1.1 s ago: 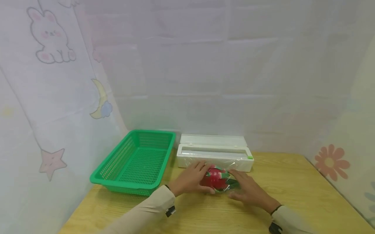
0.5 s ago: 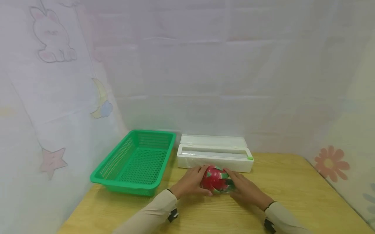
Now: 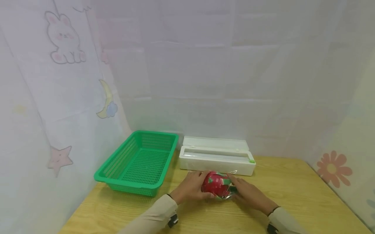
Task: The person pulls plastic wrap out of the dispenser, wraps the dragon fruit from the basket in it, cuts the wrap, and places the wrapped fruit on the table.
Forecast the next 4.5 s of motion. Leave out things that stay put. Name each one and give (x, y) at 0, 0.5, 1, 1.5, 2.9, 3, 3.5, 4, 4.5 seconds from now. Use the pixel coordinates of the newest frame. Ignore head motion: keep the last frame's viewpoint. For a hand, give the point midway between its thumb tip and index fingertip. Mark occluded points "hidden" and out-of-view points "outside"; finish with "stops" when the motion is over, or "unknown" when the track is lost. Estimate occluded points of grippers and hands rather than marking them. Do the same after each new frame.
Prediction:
left hand: (218, 184) (213, 185) (212, 180) (212, 173) (192, 191) (192, 188) (199, 177) (202, 173) (196, 169)
right hand: (235, 186) (234, 188) (236, 186) (241, 179) (229, 183) stops

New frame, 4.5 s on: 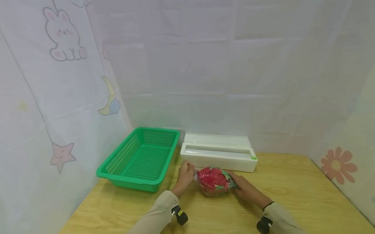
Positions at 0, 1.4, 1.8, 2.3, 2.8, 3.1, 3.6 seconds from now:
left hand: (197, 166) (204, 170) (206, 165) stops
right hand: (230, 181) (232, 181) (231, 184) (232, 190) (230, 189) (233, 185) unknown

